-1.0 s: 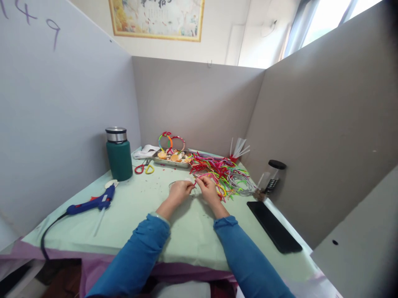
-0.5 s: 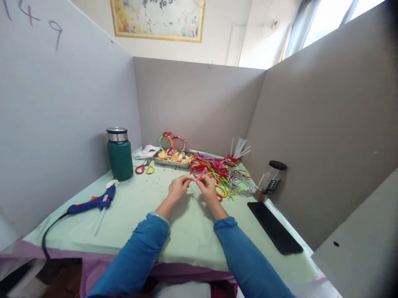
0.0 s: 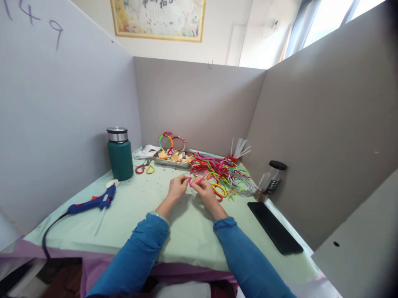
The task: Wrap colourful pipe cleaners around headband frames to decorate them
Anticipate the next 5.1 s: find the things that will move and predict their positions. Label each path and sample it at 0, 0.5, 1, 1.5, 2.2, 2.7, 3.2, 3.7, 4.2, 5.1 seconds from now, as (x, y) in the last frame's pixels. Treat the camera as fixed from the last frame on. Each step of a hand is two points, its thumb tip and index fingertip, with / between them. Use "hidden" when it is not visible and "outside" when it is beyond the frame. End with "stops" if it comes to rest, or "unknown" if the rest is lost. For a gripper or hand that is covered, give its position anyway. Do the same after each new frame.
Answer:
pink pipe cleaner: (200, 180) (201, 179) (202, 178) (203, 175) (198, 185) (198, 179) (193, 170) (188, 171) (183, 172) (196, 184)
left hand: (188, 179)/(190, 182) (190, 177)/(191, 179) (191, 178)/(191, 180) (190, 183)/(192, 182) (192, 191)/(195, 193) (195, 192)/(196, 195) (196, 192)/(198, 191) (195, 185)/(193, 187) (193, 181)/(191, 187) (192, 186)/(193, 187)
right hand: (193, 184)/(194, 187) (195, 183)/(196, 186) (197, 181)/(198, 185) (198, 179)/(200, 184) (199, 180)/(200, 185) (197, 181)/(196, 184) (196, 183)/(195, 184) (196, 183)/(194, 183) (196, 183)/(195, 184) (196, 182)/(195, 177)

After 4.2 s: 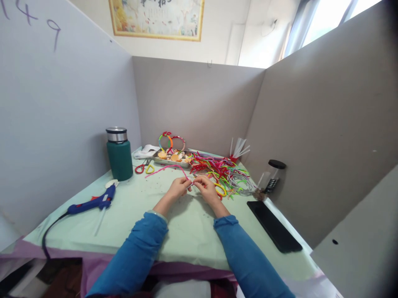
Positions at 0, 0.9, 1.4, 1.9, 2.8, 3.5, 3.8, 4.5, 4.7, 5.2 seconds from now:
pink pipe cleaner: (183, 171) (196, 184) (209, 180) (209, 181) (208, 181) (206, 183) (203, 182) (191, 189) (194, 187) (188, 174)
thin wire headband frame: (190, 186) (185, 185) (185, 185) (191, 183) (190, 182) (189, 181) (182, 175) (186, 171) (191, 174) (188, 179)
left hand: (193, 181)/(190, 187) (191, 185)/(192, 186) (189, 184)/(191, 182) (189, 178)/(189, 179) (190, 176)/(190, 175) (194, 180)/(195, 181) (190, 178)/(191, 177) (192, 183)/(191, 186) (196, 189)/(195, 192) (196, 189)/(197, 188)
right hand: (195, 183)/(194, 183) (196, 182)/(194, 176) (199, 180)/(197, 180) (199, 180)/(197, 181) (197, 179)/(195, 182) (193, 181)/(192, 187) (194, 182)/(192, 183) (202, 176)/(198, 178) (198, 178)/(195, 182) (198, 178)/(196, 181)

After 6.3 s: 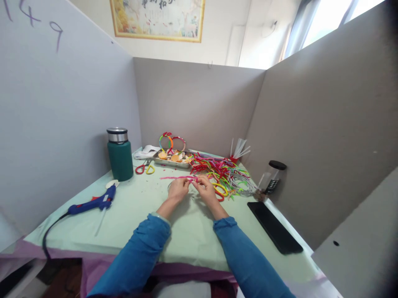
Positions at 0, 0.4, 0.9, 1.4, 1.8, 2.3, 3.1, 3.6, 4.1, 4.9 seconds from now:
pink pipe cleaner: (186, 177) (193, 183) (203, 183) (205, 180) (204, 180) (200, 186) (195, 193) (190, 175) (192, 177) (188, 174)
thin wire headband frame: (184, 184) (190, 187) (192, 184) (193, 183) (193, 183) (191, 186) (185, 180) (186, 180) (187, 182) (182, 180)
left hand: (189, 182)/(191, 184) (188, 178)/(189, 182) (190, 177)/(191, 180) (190, 177)/(189, 179) (190, 177)/(188, 178) (192, 179)/(193, 179) (195, 188)/(199, 186) (196, 190)/(199, 187) (197, 193)/(199, 192) (190, 183)/(191, 185)
right hand: (195, 182)/(196, 185) (195, 183)/(194, 184) (196, 182)/(193, 182) (199, 179)/(196, 182) (201, 178)/(198, 179) (197, 185)/(194, 179) (201, 177)/(197, 183) (198, 180)/(195, 182) stops

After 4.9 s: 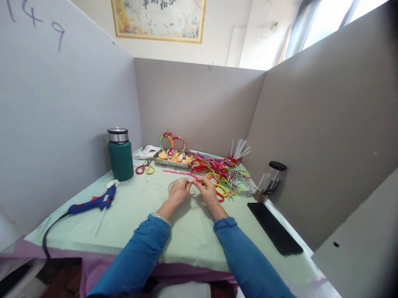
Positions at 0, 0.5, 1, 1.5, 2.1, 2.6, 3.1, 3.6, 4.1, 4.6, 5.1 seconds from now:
pink pipe cleaner: (188, 175) (201, 177) (201, 178) (202, 181) (201, 181) (200, 180) (198, 186) (196, 182) (199, 184) (200, 178) (197, 180)
thin wire headband frame: (182, 180) (190, 187) (192, 186) (192, 187) (192, 187) (185, 176) (185, 178) (186, 178) (187, 176) (182, 178) (190, 186)
left hand: (190, 183)/(191, 185) (188, 179)/(189, 182) (191, 179)/(190, 181) (193, 179)/(194, 181) (193, 179)/(195, 181) (194, 183)/(195, 183) (196, 189)/(197, 189) (197, 190)/(198, 188) (198, 189)/(197, 191) (191, 184)/(191, 185) (188, 178)/(189, 180)
right hand: (196, 182)/(196, 183) (196, 181)/(195, 182) (195, 182)/(195, 185) (198, 180)/(196, 183) (196, 182)/(196, 182) (214, 175)/(212, 172) (200, 178)/(195, 182) (198, 180)/(194, 181) (201, 178)/(199, 177) (200, 179)/(200, 174) (200, 178)/(195, 183)

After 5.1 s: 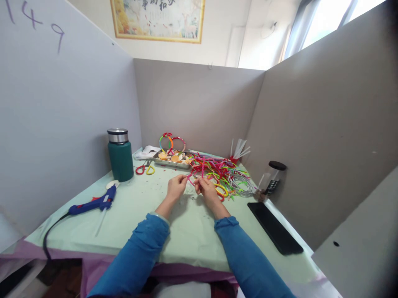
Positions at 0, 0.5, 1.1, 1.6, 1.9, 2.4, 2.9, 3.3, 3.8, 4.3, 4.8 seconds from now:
thin wire headband frame: (190, 186) (193, 184) (192, 186) (192, 186) (192, 186) (193, 185) (190, 184) (190, 184) (186, 179) (185, 177) (185, 175)
left hand: (188, 178)/(189, 180) (192, 178)/(192, 180) (192, 178)/(193, 178) (191, 179)/(193, 180) (193, 180)/(193, 180) (192, 179)/(192, 180) (191, 183)/(193, 182) (191, 183)/(193, 181) (194, 187)/(196, 187) stops

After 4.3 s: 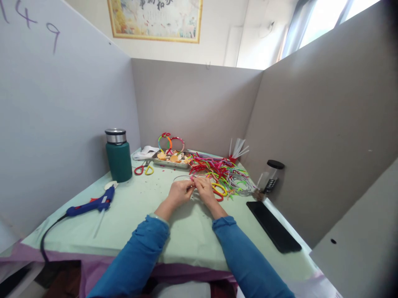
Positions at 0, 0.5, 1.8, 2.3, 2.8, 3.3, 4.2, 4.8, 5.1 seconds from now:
thin wire headband frame: (184, 177) (184, 175) (185, 179) (189, 182) (184, 182) (189, 187) stops
left hand: (193, 187)/(195, 189) (193, 188)/(195, 190) (194, 191)/(197, 190) (194, 189)/(196, 186) (191, 188)/(192, 188) (186, 180)/(188, 183) stops
right hand: (195, 181)/(190, 179) (195, 182)/(190, 181) (196, 181)/(197, 184) (199, 178)/(199, 181) (192, 184)/(193, 187) (194, 183)/(195, 186) (193, 185)/(193, 186) (200, 178)/(200, 179) (198, 180)/(199, 181)

